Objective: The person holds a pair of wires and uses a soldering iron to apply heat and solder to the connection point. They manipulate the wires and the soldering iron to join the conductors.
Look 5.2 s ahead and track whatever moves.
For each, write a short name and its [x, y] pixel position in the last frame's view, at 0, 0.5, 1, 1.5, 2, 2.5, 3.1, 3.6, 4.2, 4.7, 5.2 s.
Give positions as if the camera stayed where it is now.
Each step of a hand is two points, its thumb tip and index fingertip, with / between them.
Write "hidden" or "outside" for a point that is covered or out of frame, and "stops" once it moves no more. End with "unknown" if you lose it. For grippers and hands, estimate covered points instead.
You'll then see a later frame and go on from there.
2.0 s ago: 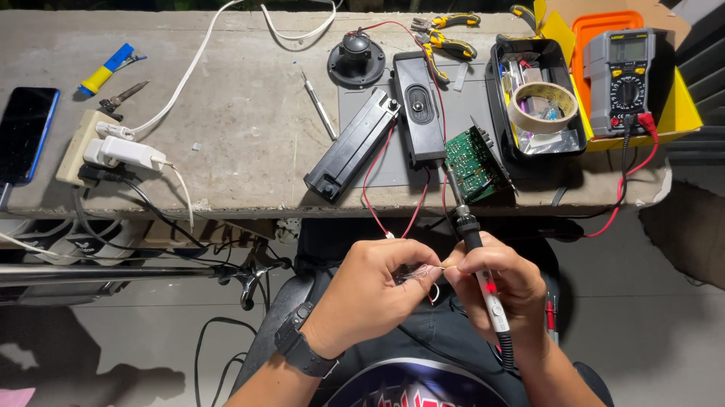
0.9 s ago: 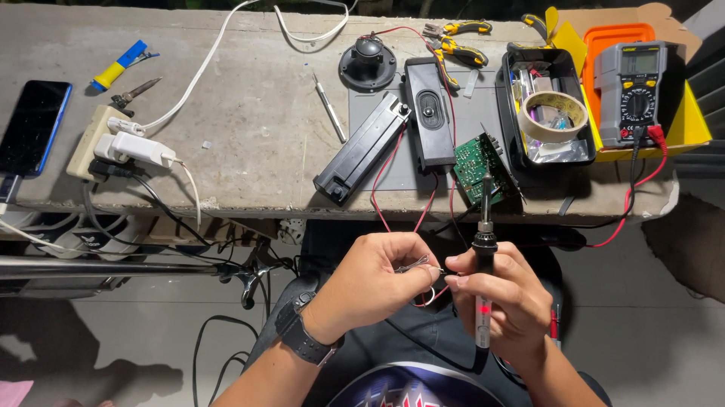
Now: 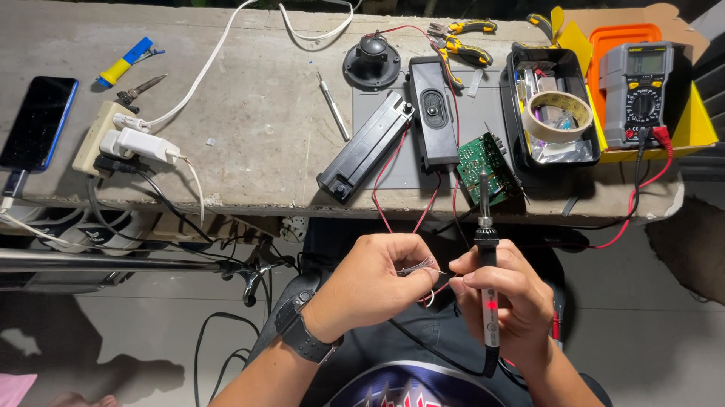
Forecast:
black and white soldering iron: [487, 265] [477, 261] [477, 261] [475, 260] [471, 260] [472, 258] [471, 298] [469, 290] [474, 260] [489, 263] [465, 286]
small bundle of solder wire: [415, 268] [415, 268] [414, 268] [416, 271] [416, 271] [415, 270] [414, 264] [420, 265] [417, 281] [408, 260] [418, 252]
thin red and black wire pair: [439, 288] [439, 288] [439, 287] [440, 289] [439, 292] [439, 298] [429, 309] [430, 311] [444, 280] [436, 297] [425, 316]
white speaker leads with connector: [429, 297] [433, 297] [433, 297] [433, 302] [430, 304] [426, 303] [420, 299] [419, 298] [405, 235] [422, 291] [412, 287]
right hand: [456, 282]/[470, 277] [455, 273]/[459, 275] [456, 273]/[459, 276] [455, 273]/[459, 277] [453, 273]/[456, 279] [450, 278]/[454, 278] [447, 294]/[451, 314] [445, 288]/[446, 302] [455, 278]/[466, 280] [457, 272]/[473, 280] [441, 282]/[448, 300]

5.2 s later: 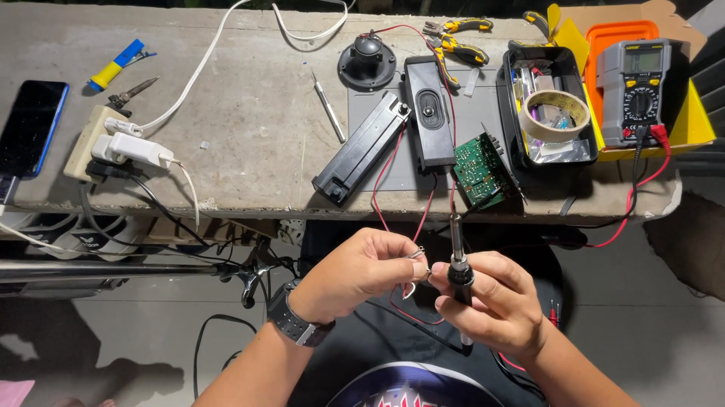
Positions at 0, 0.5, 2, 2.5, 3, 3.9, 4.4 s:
black and white soldering iron: [462, 288] [470, 255] [469, 265] [484, 245] [472, 237] [494, 189] [455, 199]
small bundle of solder wire: [415, 254] [414, 261] [409, 264] [409, 260] [412, 263] [458, 205] [418, 185]
thin red and black wire pair: [421, 319] [431, 303] [429, 304] [433, 294] [434, 297] [465, 270] [430, 266]
white speaker leads with connector: [409, 289] [423, 295] [424, 298] [428, 282] [439, 277] [461, 218] [425, 206]
left hand: [426, 268]/[423, 280] [436, 266]/[433, 282] [431, 269]/[433, 282] [427, 259]/[429, 261] [434, 261]/[435, 258] [438, 217]/[454, 217] [412, 193]/[425, 176]
right hand: [438, 284]/[445, 303] [447, 275]/[451, 276] [453, 270]/[449, 277] [458, 268]/[469, 260] [447, 255]/[457, 248] [475, 201]/[478, 200] [447, 202]/[439, 202]

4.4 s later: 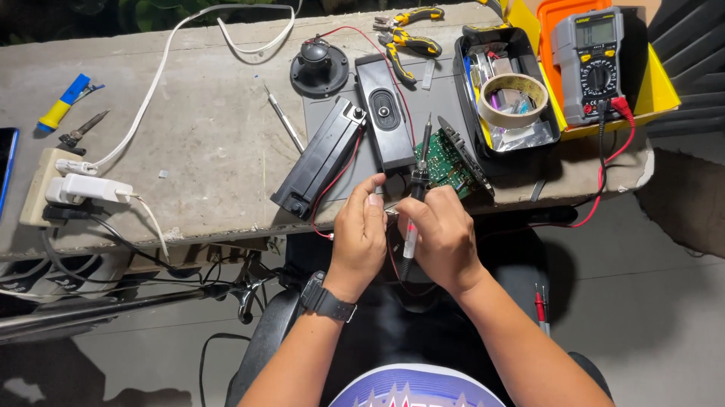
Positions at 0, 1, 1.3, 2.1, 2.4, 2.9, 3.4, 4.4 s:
black and white soldering iron: [416, 201] [495, 241] [491, 260] [484, 257] stops
small bundle of solder wire: [378, 190] [393, 192] [397, 199] [399, 208] stops
thin red and black wire pair: [399, 271] [409, 291] stops
left hand: [372, 199]/[386, 179] [388, 204]/[395, 198] [395, 207]/[397, 198] [402, 211]/[405, 202] stops
right hand: [409, 205]/[399, 206] [485, 265]/[487, 252] [490, 276]/[495, 251] [488, 257]/[482, 239] stops

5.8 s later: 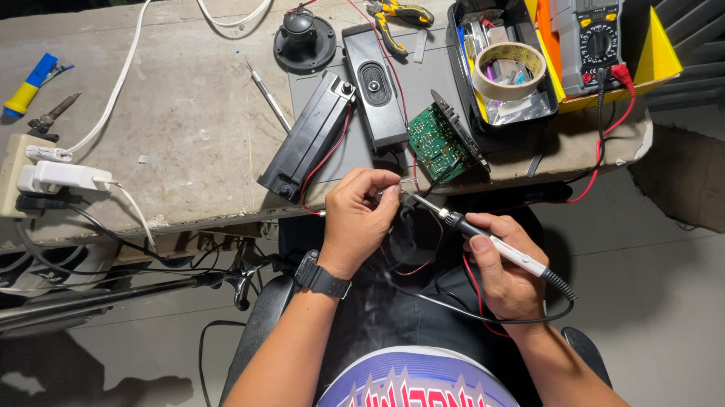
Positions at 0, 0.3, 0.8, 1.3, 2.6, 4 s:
black and white soldering iron: [473, 233] [473, 232] [483, 232] [475, 234] [473, 234] [489, 237]
right hand: [478, 234]/[473, 216] [478, 234]/[472, 216] [489, 235]/[485, 216] [476, 235]/[473, 217] [476, 236]/[472, 217] [491, 242]/[488, 220]

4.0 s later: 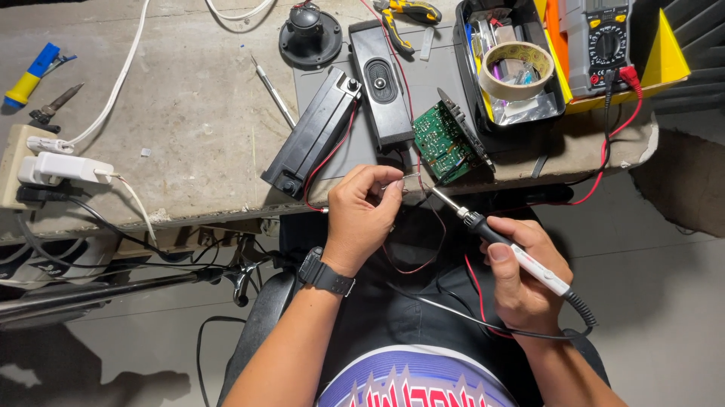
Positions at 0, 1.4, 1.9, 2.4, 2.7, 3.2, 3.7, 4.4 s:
black and white soldering iron: [494, 237] [383, 209] [332, 283] [497, 239] [492, 236] [482, 227] [449, 201] [239, 198]
small bundle of solder wire: [389, 184] [206, 170] [220, 184] [358, 197] [388, 196] [380, 169] [379, 163] hidden
thin red and black wire pair: [410, 271] [391, 261] [391, 261] [391, 261] [419, 268] [418, 267] [407, 257] [382, 261]
white speaker leads with connector: [378, 196] [307, 233] [307, 233] [386, 222] [408, 218] [402, 196] [394, 194] [354, 215]
left hand: [398, 182]/[401, 176] [209, 170]/[211, 165] [220, 189]/[224, 178] [362, 220]/[364, 200] [393, 218]/[391, 201] [380, 189]/[383, 177] [379, 182]/[381, 164] [181, 180]/[179, 157]
right hand: [497, 243]/[493, 220] [375, 238]/[360, 226] [313, 320]/[317, 303] [463, 253]/[465, 251] [464, 249]/[463, 248] [458, 241]/[455, 239] [422, 215]/[419, 208] [267, 238]/[230, 221]

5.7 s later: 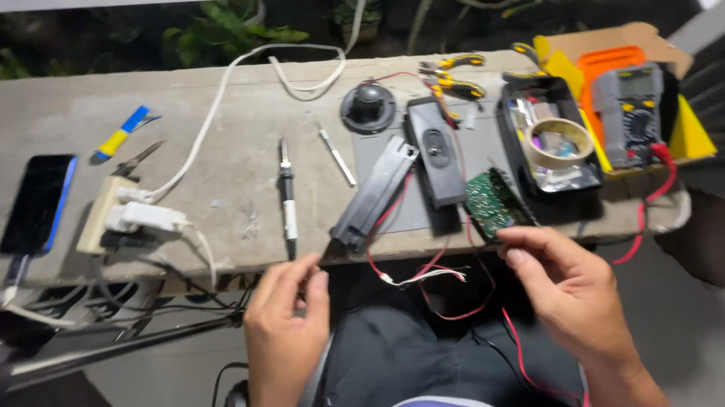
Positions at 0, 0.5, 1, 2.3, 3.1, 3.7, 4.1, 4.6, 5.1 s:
thin red and black wire pair: [455, 318] [470, 310] [468, 319] [459, 315] [469, 351] [444, 337] [475, 333] [469, 303] [472, 302]
white speaker leads with connector: [428, 275] [458, 272] [448, 300] [425, 294] [424, 286] [430, 288] [437, 274] [431, 270] [439, 254]
left hand: [318, 275]/[319, 258] [452, 271]/[452, 269] [438, 269]/[441, 269] [439, 315]/[442, 317] [433, 323]/[416, 289] [416, 296]/[419, 292] [443, 289]/[449, 285] [438, 286]/[441, 280] [449, 279]/[447, 275]
right hand: [511, 254]/[500, 237] [461, 271]/[448, 260] [444, 291]/[438, 292] [453, 323]/[449, 323] [471, 307]/[468, 312] [445, 306]/[446, 306] [480, 286]/[442, 279] [467, 265]/[464, 272] [476, 264]/[477, 265]

